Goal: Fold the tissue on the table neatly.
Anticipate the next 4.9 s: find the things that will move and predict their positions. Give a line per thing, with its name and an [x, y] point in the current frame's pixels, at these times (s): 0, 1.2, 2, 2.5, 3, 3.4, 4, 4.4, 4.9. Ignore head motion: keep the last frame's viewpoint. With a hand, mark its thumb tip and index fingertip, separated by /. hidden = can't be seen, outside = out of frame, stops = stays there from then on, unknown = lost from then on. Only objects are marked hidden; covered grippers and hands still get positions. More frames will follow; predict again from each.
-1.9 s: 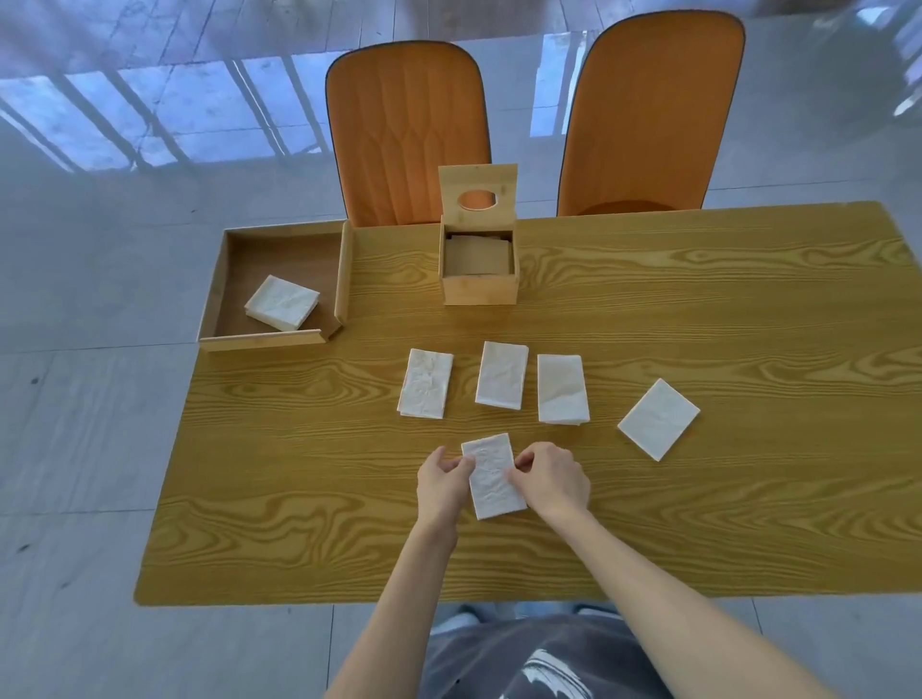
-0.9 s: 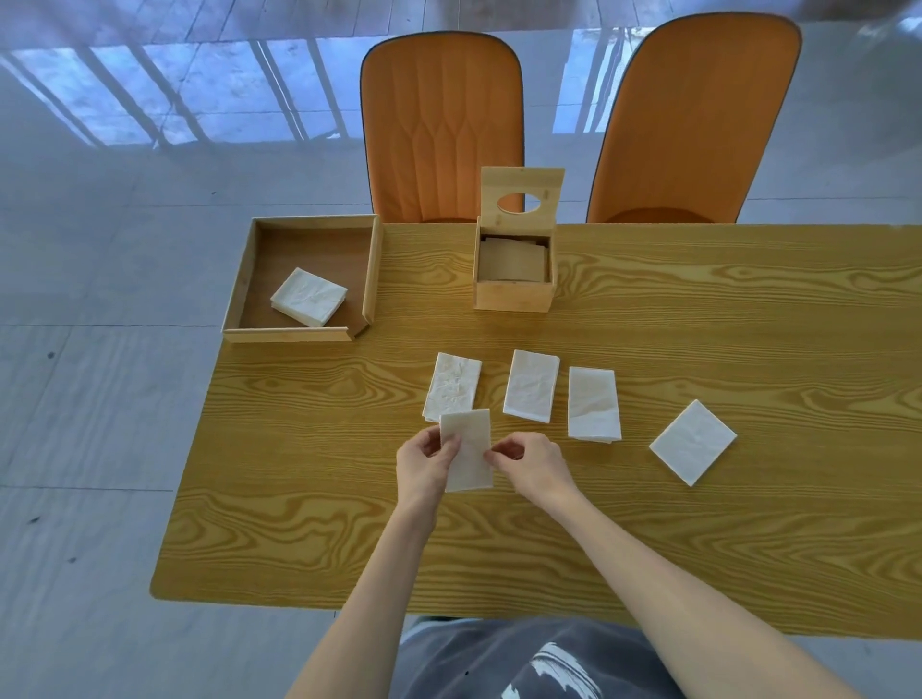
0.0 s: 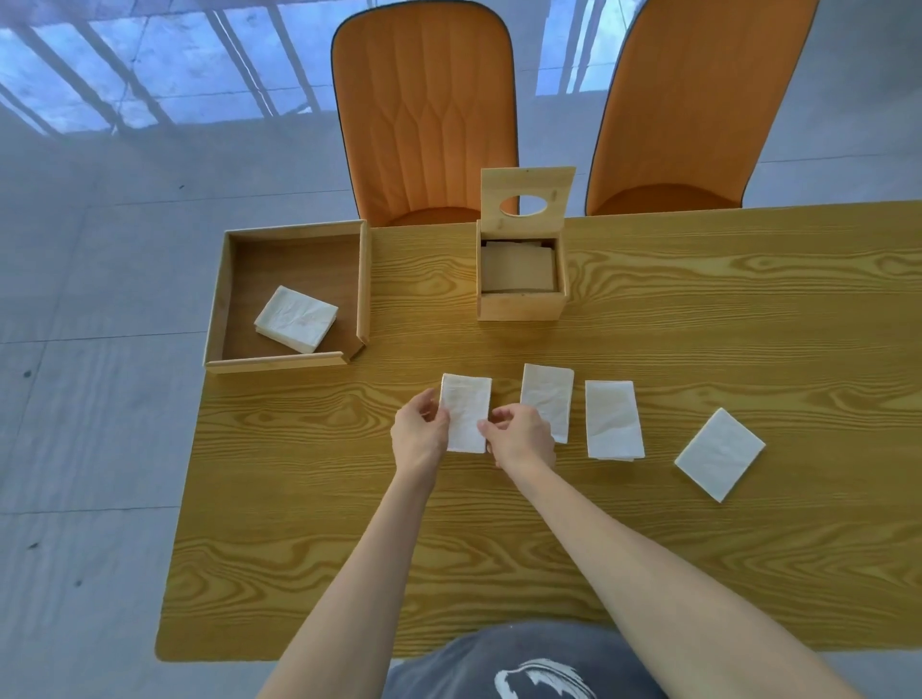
folded white tissue: [465, 412] [493, 441] [482, 458] hidden hidden hidden hidden hidden hidden
folded white tissue: [547, 398] [543, 399] [501, 429] [496, 438] [509, 433] [534, 432] [536, 431] [522, 451] [532, 455]
folded white tissue: [614, 419] [614, 419] [614, 419] [614, 419] [614, 419] [614, 419] [607, 418] [555, 420] [556, 404]
left hand: [443, 406]/[427, 389] [473, 433]/[458, 425] [472, 436]/[465, 429] [477, 430]/[471, 424] [503, 433]/[482, 414] [520, 430]/[505, 416] [518, 420]/[506, 414] [512, 421]/[506, 417] [522, 425]/[511, 419]
right hand: [480, 417]/[492, 412] [558, 407]/[577, 410] [521, 438]/[527, 435] [518, 440]/[524, 440] [555, 429]/[567, 422] [631, 416]/[657, 407] [635, 412]/[635, 414] [577, 418]/[579, 418] [577, 407]/[574, 409]

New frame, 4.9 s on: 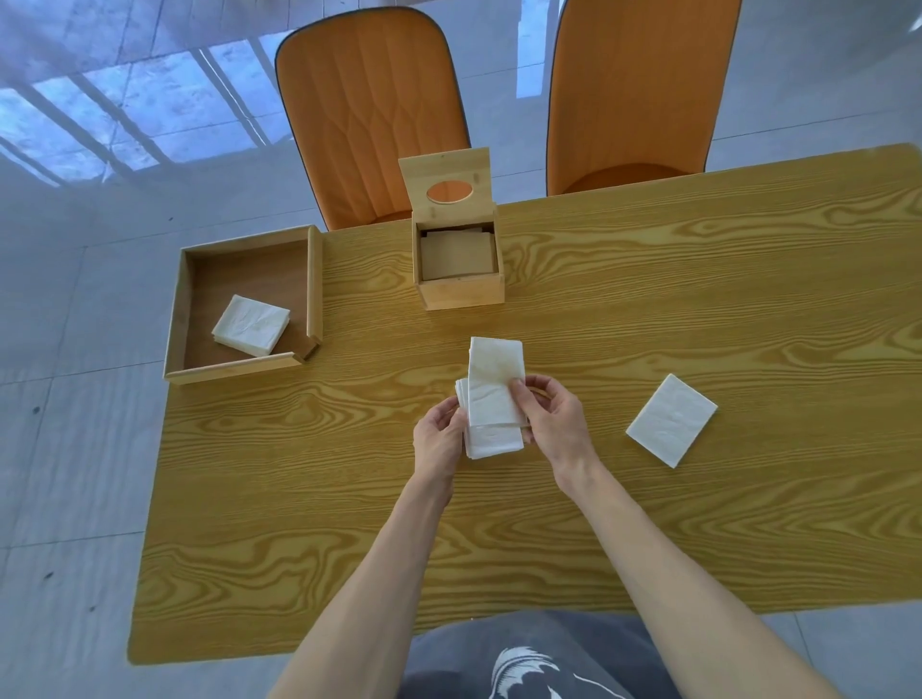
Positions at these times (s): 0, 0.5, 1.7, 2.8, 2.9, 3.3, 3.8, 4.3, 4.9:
folded white tissue: [496, 382] [488, 415] [535, 421] [535, 427] [523, 431] hidden hidden hidden hidden
folded white tissue: [671, 419] [671, 419] [668, 414] [581, 402] [559, 407] [502, 418] [484, 419] [473, 383] [473, 394]
left hand: [469, 407]/[463, 403] [468, 405]/[464, 402] [518, 420]/[507, 403] [525, 419]/[517, 401] [518, 419]/[511, 402] [483, 416]/[474, 406] [473, 406]/[461, 400] [463, 399]/[454, 379] [456, 406]/[453, 387]
right hand: [515, 382]/[515, 385] [514, 404]/[522, 413] [668, 416]/[708, 423] [596, 399]/[604, 397] [577, 406]/[582, 404] [513, 411]/[521, 410] [496, 410]/[514, 408] [492, 399]/[499, 390] [499, 397]/[498, 384]

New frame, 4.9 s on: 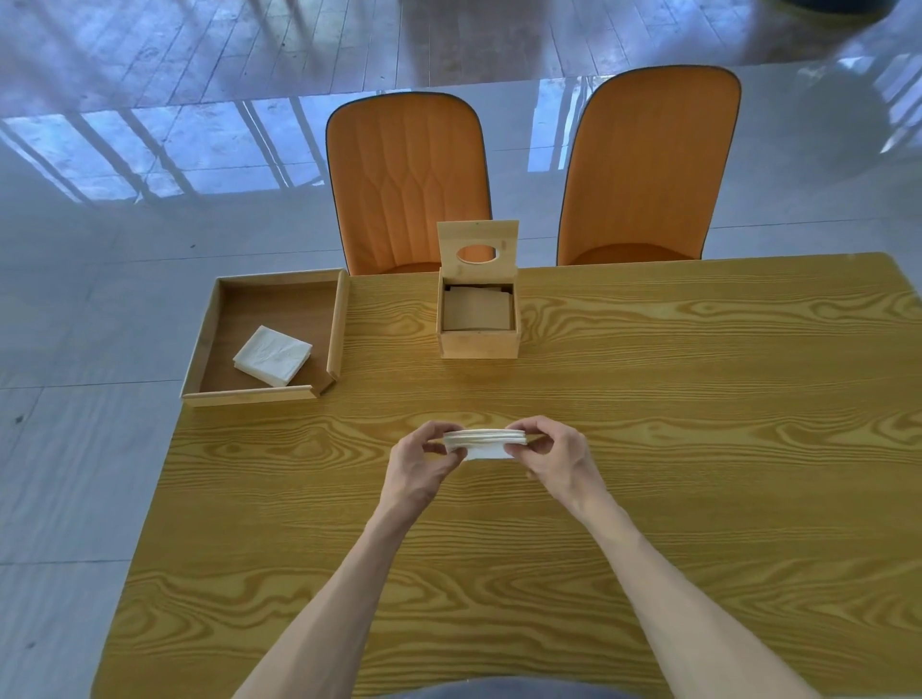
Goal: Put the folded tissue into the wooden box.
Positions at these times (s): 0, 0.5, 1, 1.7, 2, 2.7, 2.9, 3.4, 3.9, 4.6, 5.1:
folded white tissue: [484, 442] [482, 373] [479, 306] stops
stack of white tissues: [272, 356] [272, 356] [272, 356] [272, 356] [272, 356] [276, 350] [283, 355] [269, 359] [266, 355] [443, 430] [459, 437]
left hand: [466, 454]/[464, 434] [453, 352]/[447, 347] [449, 280]/[442, 278] [446, 291]/[436, 279] [392, 304]/[393, 305] [262, 337]/[232, 322] [259, 335]/[233, 326] [253, 359]/[244, 354] [257, 362]/[259, 347] [431, 437]/[438, 421] [448, 446]/[453, 434]
right hand: [509, 449]/[508, 435] [514, 364]/[518, 359] [506, 286]/[513, 294] [504, 295]/[526, 282] [454, 291]/[459, 285] [297, 348]/[297, 352] [291, 353]/[302, 358] [281, 361]/[289, 360] [285, 353]/[287, 345] [462, 434]/[453, 421] [482, 441]/[478, 428]

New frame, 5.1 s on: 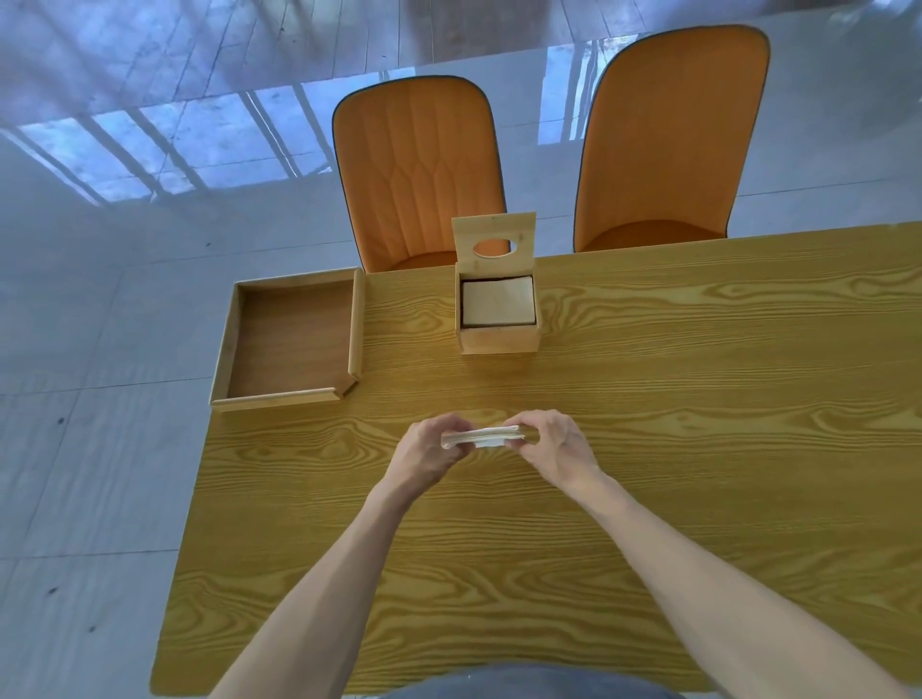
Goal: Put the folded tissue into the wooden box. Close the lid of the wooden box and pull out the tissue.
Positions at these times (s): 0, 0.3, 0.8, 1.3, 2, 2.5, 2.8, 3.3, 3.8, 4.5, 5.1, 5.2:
stack of white tissues: [484, 437] [486, 400] [499, 301] [493, 291] [495, 291] [494, 284] stops
wooden box lid with oval hole: [494, 246] [494, 246] [494, 246] [494, 246] [494, 246] [494, 246] [495, 245] [497, 260] [497, 288] stops
left hand: [473, 446]/[477, 433] [466, 402]/[459, 387] [469, 286]/[462, 283] [464, 279]/[460, 281] [470, 285]/[448, 276] [443, 215]/[453, 270] [470, 213]/[454, 265] [470, 248]/[453, 273] [472, 316]/[454, 301] stops
right hand: [506, 440]/[502, 425] [512, 399]/[515, 383] [530, 289]/[537, 293] [524, 277]/[533, 284] [526, 281]/[543, 280] [544, 199]/[548, 249] [523, 205]/[543, 250] [528, 242]/[542, 264] [525, 306]/[545, 295] [525, 299]/[545, 276] [486, 287]/[488, 280] [493, 287]/[494, 283]

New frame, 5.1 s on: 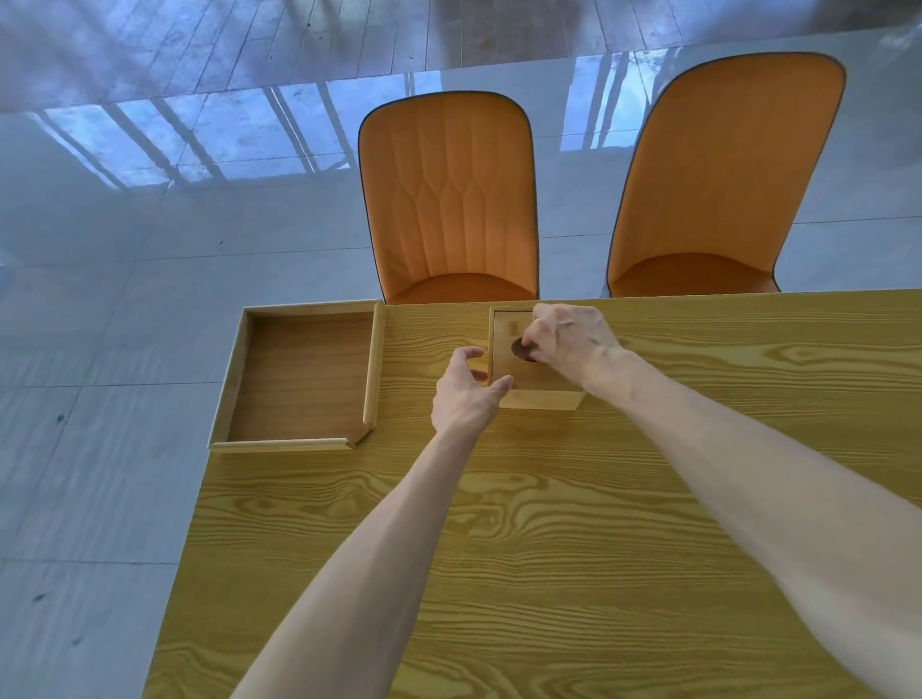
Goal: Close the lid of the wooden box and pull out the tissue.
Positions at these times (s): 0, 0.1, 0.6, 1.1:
left hand: [512, 373]/[480, 350] [512, 373]/[480, 350] [505, 371]/[505, 332] [509, 374]/[506, 342]
right hand: [525, 342]/[526, 333] [532, 342]/[532, 336] [537, 337]/[544, 334] [553, 326]/[558, 322]

